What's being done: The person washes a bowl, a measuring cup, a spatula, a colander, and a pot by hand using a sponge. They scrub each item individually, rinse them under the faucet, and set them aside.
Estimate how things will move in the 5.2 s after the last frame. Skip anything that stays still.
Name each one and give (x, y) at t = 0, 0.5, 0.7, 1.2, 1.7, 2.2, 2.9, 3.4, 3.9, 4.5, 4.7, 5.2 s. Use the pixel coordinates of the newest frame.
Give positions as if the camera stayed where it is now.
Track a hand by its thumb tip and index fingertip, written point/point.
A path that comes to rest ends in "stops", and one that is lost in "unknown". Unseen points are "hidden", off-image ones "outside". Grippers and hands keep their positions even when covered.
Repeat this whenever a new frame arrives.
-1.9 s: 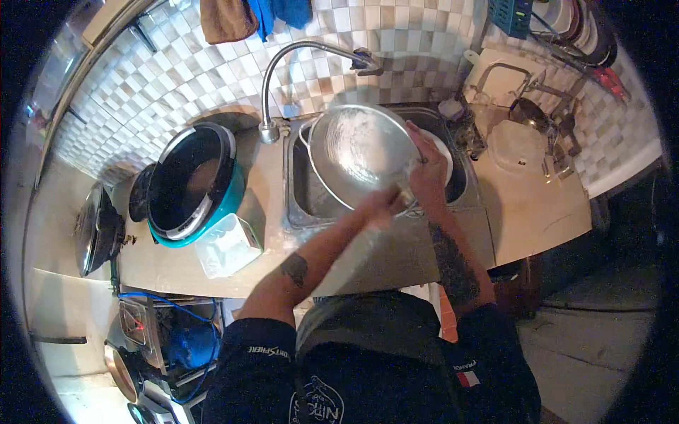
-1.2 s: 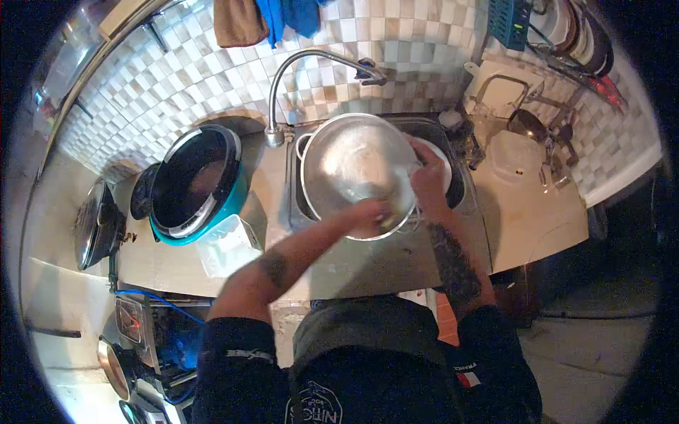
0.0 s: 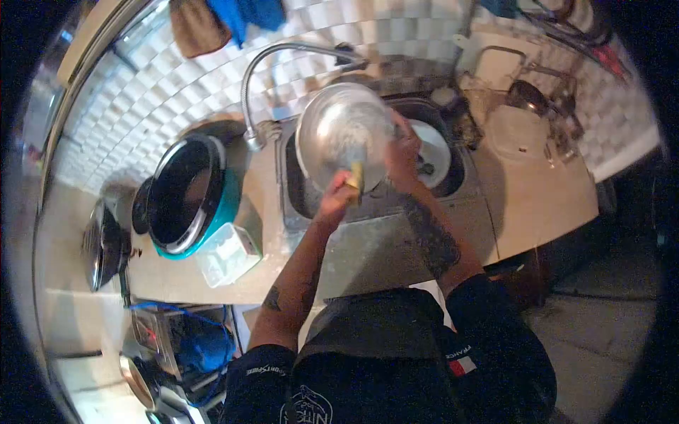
metal colander with handles: (345, 138) (338, 169) (333, 168) (338, 172) (338, 172) (338, 172) (338, 172) (338, 172) (338, 172) hidden hidden hidden
yellow sponge: (355, 180) (279, 210) (236, 238) (243, 254) (230, 257) stops
black basin with grey handles: (186, 194) (186, 194) (186, 194) (177, 195) (164, 196) (172, 210) (319, 231) (253, 244) (241, 253) (371, 167) (378, 161) (370, 156)
white bowl holding small utensils: (426, 155) (426, 155) (426, 155) (426, 155) (426, 155) (426, 155) (426, 155) (414, 150) (390, 146) hidden hidden hidden
left hand: (352, 194)/(354, 182) (277, 216)/(274, 209) (234, 246)/(235, 238) (246, 257)/(240, 251) (149, 257)/(163, 250) (115, 260)/(130, 231) (209, 245)/(211, 231) (142, 316)/(135, 307) (131, 323)/(127, 301) (412, 171)/(396, 125) (454, 140)/(462, 112) (399, 163)/(404, 123)
right hand: (388, 138)/(386, 114) (366, 194)/(365, 188) (364, 184)/(367, 176) (182, 239)/(177, 226) (135, 203)/(132, 188) (127, 234)/(128, 214) (426, 272)/(426, 237) (431, 172)/(438, 169) (411, 175)/(419, 167) (432, 162)/(415, 158) (429, 158)/(415, 154) (427, 191)/(422, 172)

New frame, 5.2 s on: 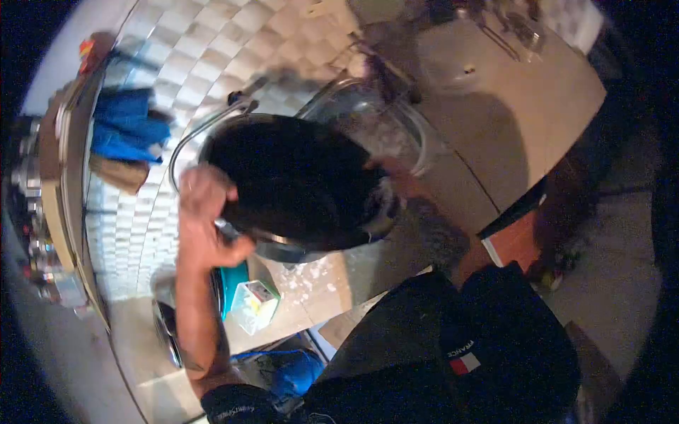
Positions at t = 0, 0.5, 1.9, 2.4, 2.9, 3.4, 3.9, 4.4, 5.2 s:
yellow sponge: (254, 305) (260, 301) (322, 212) hidden hidden hidden (298, 302) (266, 301) (257, 270)
black basin with grey handles: (299, 185) (294, 203) (285, 207) (308, 238) (296, 256) (293, 266) (293, 260) (296, 252) (288, 256)
left hand: (253, 235)/(235, 202) (261, 305)/(252, 297) (313, 193)/(305, 177) (317, 228)/(320, 218) (330, 243)/(334, 232) (329, 277)/(334, 266) (296, 294)/(302, 287) (263, 300)/(257, 296) (246, 259)/(247, 251)
right hand: (376, 184)/(366, 164) (327, 170)/(327, 151) (342, 213)/(326, 168) (366, 230)/(362, 194) (348, 241)/(343, 198) (344, 248)/(337, 206) (342, 239)/(335, 200) (340, 233)/(336, 195) (333, 235)/(328, 197)

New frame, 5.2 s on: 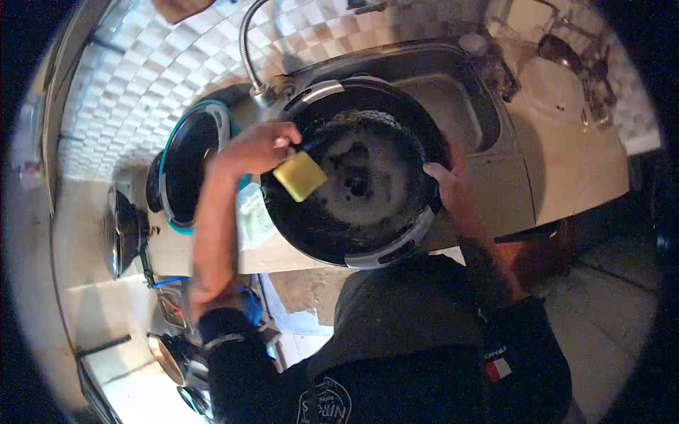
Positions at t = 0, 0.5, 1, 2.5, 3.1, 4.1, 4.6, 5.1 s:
yellow sponge: (300, 175) hidden hidden (384, 243) (409, 166) (401, 174) (407, 158) (458, 128)
black basin with grey handles: (353, 172) (362, 167) (377, 162) (431, 114) (411, 115) (396, 108) (401, 94) (381, 102)
left hand: (291, 155)/(297, 146) (380, 154)/(377, 135) (314, 141)/(326, 130) (387, 241)/(379, 219) (398, 167)/(403, 142) (404, 195)/(409, 167) (421, 163)/(414, 137) (453, 150)/(456, 130)
right hand: (428, 170)/(434, 130) (427, 168)/(436, 126) (441, 161)/(445, 122) (486, 129)/(496, 99) (471, 125)/(484, 101) (467, 103)/(462, 101) (443, 111)/(439, 111) (425, 173)/(434, 144)

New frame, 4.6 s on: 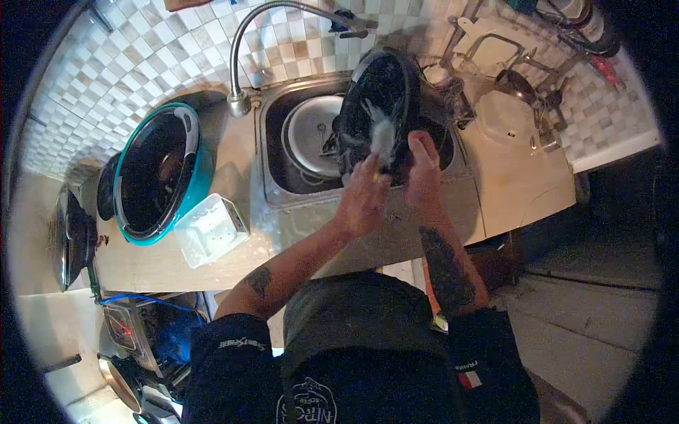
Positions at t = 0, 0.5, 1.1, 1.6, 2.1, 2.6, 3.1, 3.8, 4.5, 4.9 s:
yellow sponge: (378, 175) (431, 148) (370, 160) (339, 167) (351, 153) hidden hidden hidden (393, 122) (406, 132)
black basin with grey handles: (377, 117) (354, 123) (386, 150) (371, 136) (370, 134) (372, 133) (375, 127) (363, 131) (364, 131) (375, 128)
left hand: (391, 180)/(386, 156) (426, 167)/(429, 150) (358, 54)/(356, 57) (341, 174)/(328, 150) (366, 164)/(359, 145) (335, 148)/(347, 132) (381, 187)/(387, 169) (379, 163)/(386, 146) (372, 144)/(376, 124) (391, 144)/(400, 126)
right hand: (413, 134)/(409, 134) (389, 191)/(398, 164) (438, 185)/(435, 155) (424, 164)/(426, 137) (420, 152)/(436, 130) (428, 140)/(440, 119) (429, 136)/(442, 115) (412, 156)/(435, 132) (421, 160)/(431, 139) (427, 152)/(434, 132)

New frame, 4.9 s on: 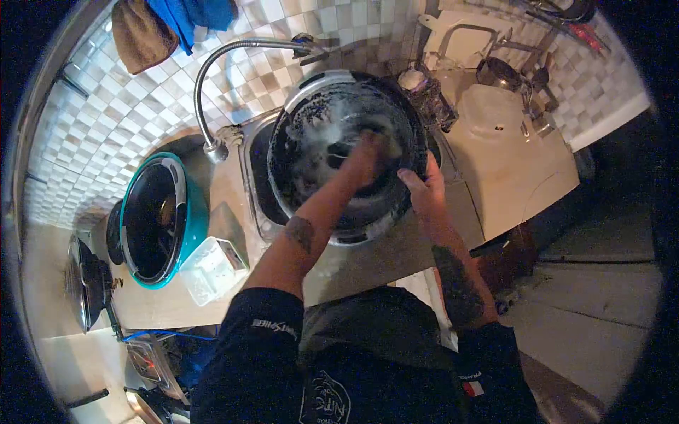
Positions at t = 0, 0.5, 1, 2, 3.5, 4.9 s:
yellow sponge: (386, 148) (362, 151) (316, 157) (341, 184) hidden (241, 257)
black basin with grey handles: (346, 156) (313, 193) (334, 172) (344, 116) (346, 185) (461, 178)
left hand: (372, 163)/(378, 143) (320, 229)/(321, 224) (279, 159)/(274, 142) (342, 206)/(330, 179) (263, 189)/(293, 173) (233, 268)/(226, 257)
right hand: (402, 171)/(407, 148) (372, 219)/(366, 191) (346, 149)/(364, 134) (374, 148)/(383, 137) (381, 267)/(382, 243) (149, 173)/(159, 163)

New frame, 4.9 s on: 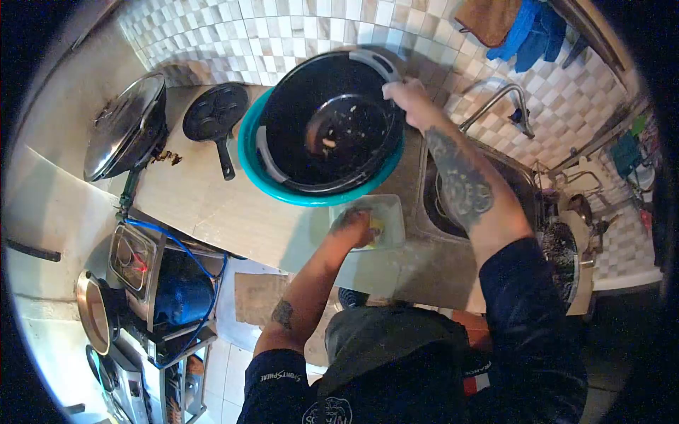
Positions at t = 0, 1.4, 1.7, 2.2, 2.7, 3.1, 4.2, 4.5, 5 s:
yellow sponge: (373, 228) (336, 225) (336, 225) (336, 225) (336, 225) (336, 225) (336, 225) hidden hidden
black basin with grey handles: (331, 122) (454, 171) (445, 169) (435, 157) (471, 168) (455, 157) (462, 136) (469, 137) (445, 153)
white bowl holding small utensils: (483, 206) (483, 206) (483, 206) (483, 206) (487, 203) (489, 201) (514, 216) (512, 212) (509, 210)
left hand: (373, 234)/(367, 219) (438, 197)/(424, 189) (399, 177)/(385, 177) (426, 162)/(420, 144) (421, 148)/(411, 130) (434, 145)/(426, 134) (469, 180)/(461, 173) (479, 185)/(471, 176) (450, 190)/(441, 175)
right hand: (387, 93)/(390, 93) (512, 138)/(516, 136) (479, 159)/(484, 151) (485, 160)/(488, 156) (513, 190)/(521, 178) (510, 195)/(507, 194) (525, 220)/(527, 217) (511, 195)/(526, 196) (522, 133)/(502, 134)

